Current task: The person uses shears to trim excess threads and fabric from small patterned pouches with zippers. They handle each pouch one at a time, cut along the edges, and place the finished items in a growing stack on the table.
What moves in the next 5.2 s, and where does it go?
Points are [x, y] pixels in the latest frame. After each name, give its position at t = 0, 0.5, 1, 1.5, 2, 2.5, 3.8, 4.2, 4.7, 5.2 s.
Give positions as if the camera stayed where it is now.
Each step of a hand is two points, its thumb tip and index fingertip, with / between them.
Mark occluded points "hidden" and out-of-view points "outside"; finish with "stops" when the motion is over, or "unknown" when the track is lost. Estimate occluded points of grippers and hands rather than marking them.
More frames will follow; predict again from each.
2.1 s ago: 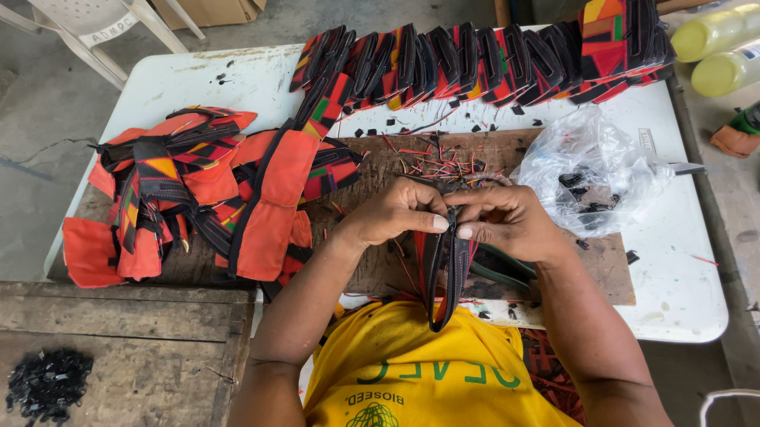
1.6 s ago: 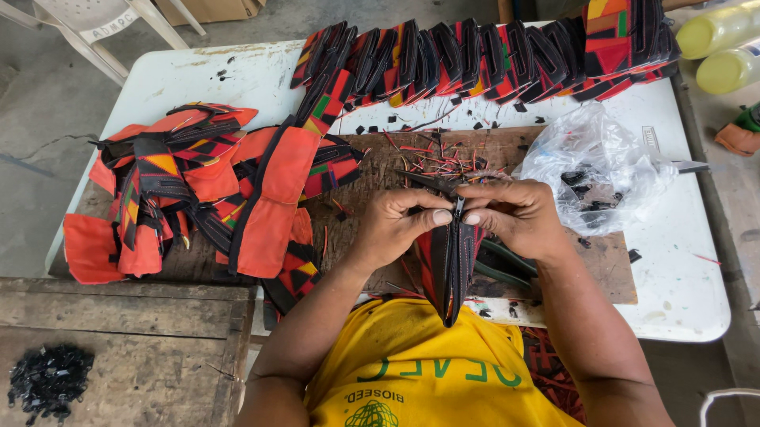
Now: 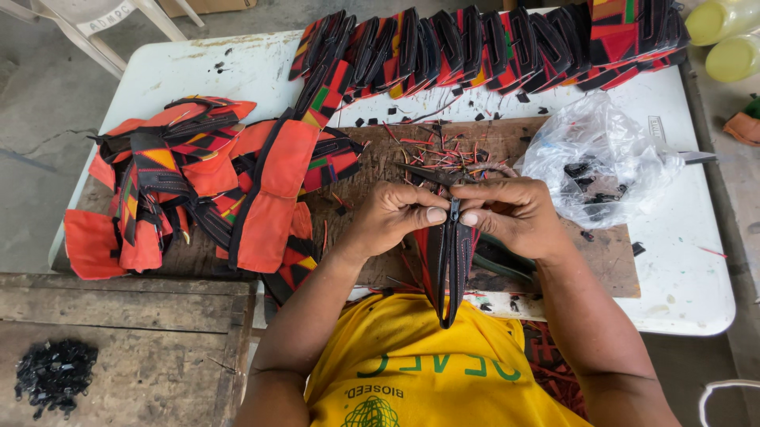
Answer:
patterned zipper pouch: [448, 261] [448, 261] [419, 160] [441, 143] [440, 154] hidden [453, 184] [451, 186] [454, 188] [441, 191]
left hand: [441, 216]/[449, 208] [445, 208]/[450, 206] [403, 104]/[406, 104] [437, 86]/[440, 87] [440, 92]/[443, 94] [516, 208]/[534, 190] [460, 150]/[455, 153] [462, 147]/[457, 149] [481, 142]/[468, 142] [451, 169]/[453, 161]
right hand: [467, 219]/[459, 193] [465, 216]/[468, 209] [454, 213]/[472, 200] [457, 202]/[477, 186] [462, 198]/[484, 182] [501, 232]/[497, 203] [477, 154]/[482, 152] [471, 156]/[476, 153] [473, 151]/[469, 153] [460, 169]/[460, 176]

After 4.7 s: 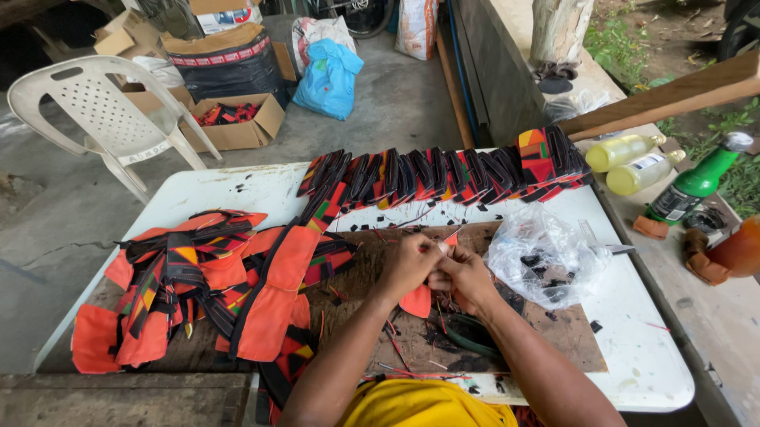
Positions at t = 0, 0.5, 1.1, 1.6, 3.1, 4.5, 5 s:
patterned zipper pouch: [425, 285] [415, 287] [419, 284] [423, 283] [438, 273] [419, 218] [412, 224]
left hand: [443, 247]/[434, 248] [421, 266]/[423, 261] [427, 250]/[425, 252] [430, 257]/[427, 253] [433, 255]/[434, 243] [383, 227]/[376, 228] [379, 236]/[372, 233]
right hand: [438, 255]/[436, 257] [430, 270]/[430, 276] [425, 261]/[423, 276] [434, 256]/[427, 265] [450, 251]/[453, 241] [457, 266]/[455, 243] [431, 264]/[439, 260]

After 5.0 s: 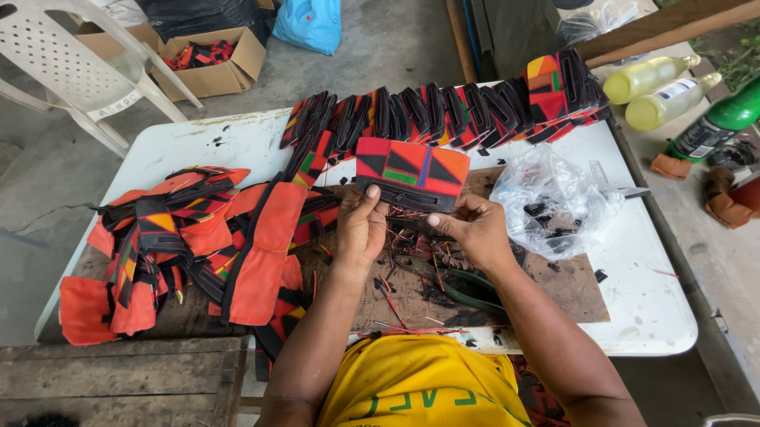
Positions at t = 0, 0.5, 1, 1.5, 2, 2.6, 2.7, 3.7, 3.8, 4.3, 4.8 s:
patterned zipper pouch: [411, 176] [407, 179] [418, 174] [465, 174] [424, 153] [456, 168] [464, 176] [445, 176] [407, 189] [368, 209] [400, 197]
green-handled pliers: [456, 286] [456, 286] [456, 286] [456, 286] [456, 286] [456, 286] [456, 286] [456, 286] [456, 286] [447, 291] [505, 225]
left hand: [374, 190]/[366, 188] [373, 194]/[365, 185] [379, 177]/[375, 161] [432, 174]/[426, 160] [379, 133]/[381, 128] [419, 165]/[414, 151] [431, 176]/[425, 162] [398, 175]/[388, 167] [368, 174]/[358, 169] [352, 196]/[348, 192] [398, 195]/[382, 162]
right hand: [433, 218]/[442, 214] [436, 211]/[437, 213] [440, 211]/[432, 206] [447, 211]/[437, 205] [430, 245]/[434, 230] [443, 210]/[434, 208] [448, 209]/[439, 203] [441, 226]/[443, 223] [461, 263]/[469, 240] [474, 320]/[465, 285] [516, 259]/[516, 232]

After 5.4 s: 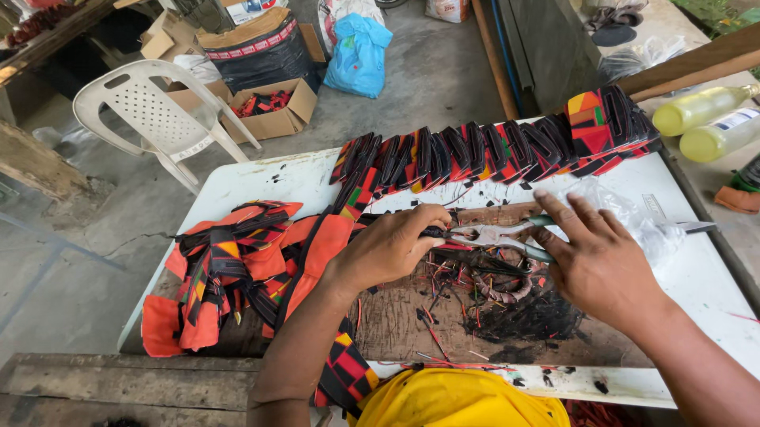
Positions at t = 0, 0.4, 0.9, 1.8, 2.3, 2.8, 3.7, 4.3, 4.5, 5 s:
patterned zipper pouch: [442, 238] [434, 228] [436, 238] [431, 243] [431, 268] [430, 262] [430, 286] [388, 184] [397, 183] [400, 180]
green-handled pliers: [511, 236] [509, 224] [501, 235] [496, 236] [494, 257] [480, 255] [485, 278] [499, 249] [477, 260] [452, 269]
left hand: [438, 244]/[441, 218] [432, 233]/[422, 207] [434, 243]/[433, 213] [427, 245]/[436, 225] [422, 266]/[426, 259] [424, 261]/[426, 248] [427, 283]/[426, 274] [381, 193]/[376, 170] [390, 191]/[381, 166] [400, 196]/[379, 163]
right hand: [554, 264]/[534, 230] [560, 256]/[550, 219] [548, 264]/[534, 225] [545, 264]/[531, 232] [538, 272]/[519, 247] [517, 272]/[505, 250] [526, 287]/[510, 276] [505, 297]/[494, 287] [487, 310]/[468, 290] [466, 316]/[447, 290]

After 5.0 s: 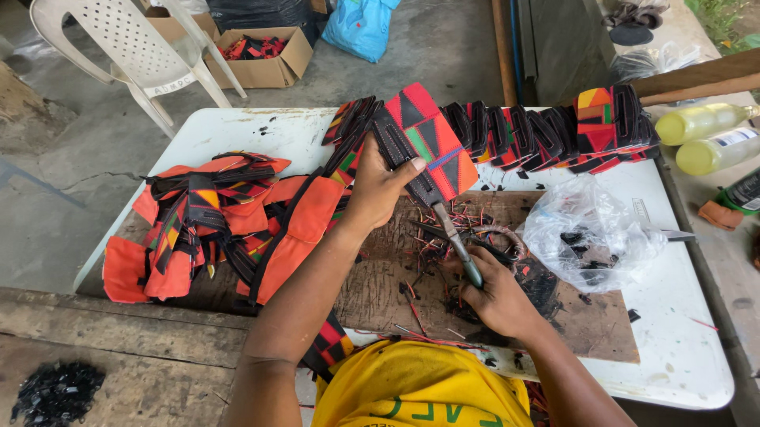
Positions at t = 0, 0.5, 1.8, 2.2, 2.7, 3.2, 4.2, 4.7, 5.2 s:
patterned zipper pouch: [424, 145] [421, 157] [413, 185] [426, 191] [447, 172] [455, 225] [464, 224] [464, 218] [462, 226]
green-handled pliers: [457, 244] [457, 252] [469, 304] stops
large shears with wrapped handle: [470, 238] [470, 238] [472, 255] [507, 200] [515, 195] [563, 191] [559, 194] [589, 197] [556, 231]
left hand: [422, 161]/[404, 123] [424, 178]/[407, 149] [403, 185]/[402, 168] [418, 193]/[417, 178] [432, 179]/[426, 159] [435, 235]/[436, 220] [454, 225]/[460, 209] [459, 196]/[462, 191] [464, 215]/[467, 204]
right hand: [467, 291]/[451, 264] [454, 281]/[476, 289] [488, 272]/[492, 251] [506, 237]/[507, 223] [461, 225]/[474, 214] [494, 215]/[517, 206] [490, 220]/[515, 209] [508, 232]/[527, 215] [519, 264]/[539, 244]

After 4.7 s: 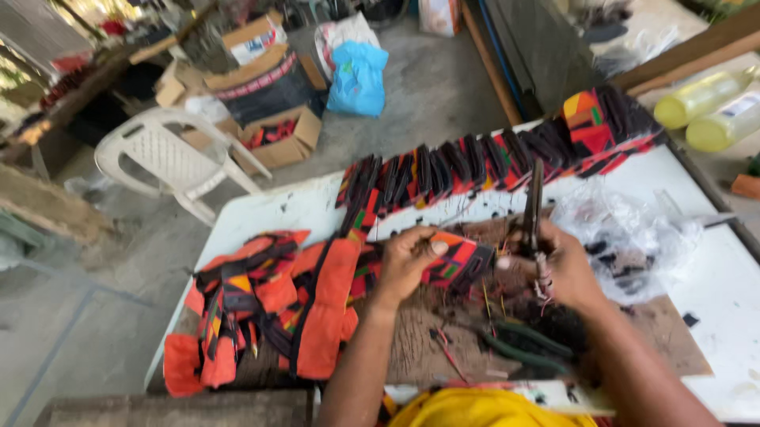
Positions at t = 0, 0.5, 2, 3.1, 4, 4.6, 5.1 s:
patterned zipper pouch: [454, 261] [449, 271] [447, 285] [429, 254] [430, 264] [437, 283] [434, 287]
large shears with wrapped handle: [533, 232] [507, 273] [496, 278] [502, 235] [495, 233] [499, 228] [503, 232]
left hand: [442, 241]/[446, 234] [448, 260]/[449, 248] [452, 274]/[455, 264] [425, 259]/[418, 228] [438, 279]/[425, 258] [429, 266]/[432, 255] [430, 266]/[432, 263]
right hand: [502, 264]/[516, 243] [519, 296]/[533, 271] [509, 299]/[521, 273] [458, 262]/[478, 251] [460, 265]/[480, 245] [465, 266]/[479, 247] [469, 263]/[483, 246]

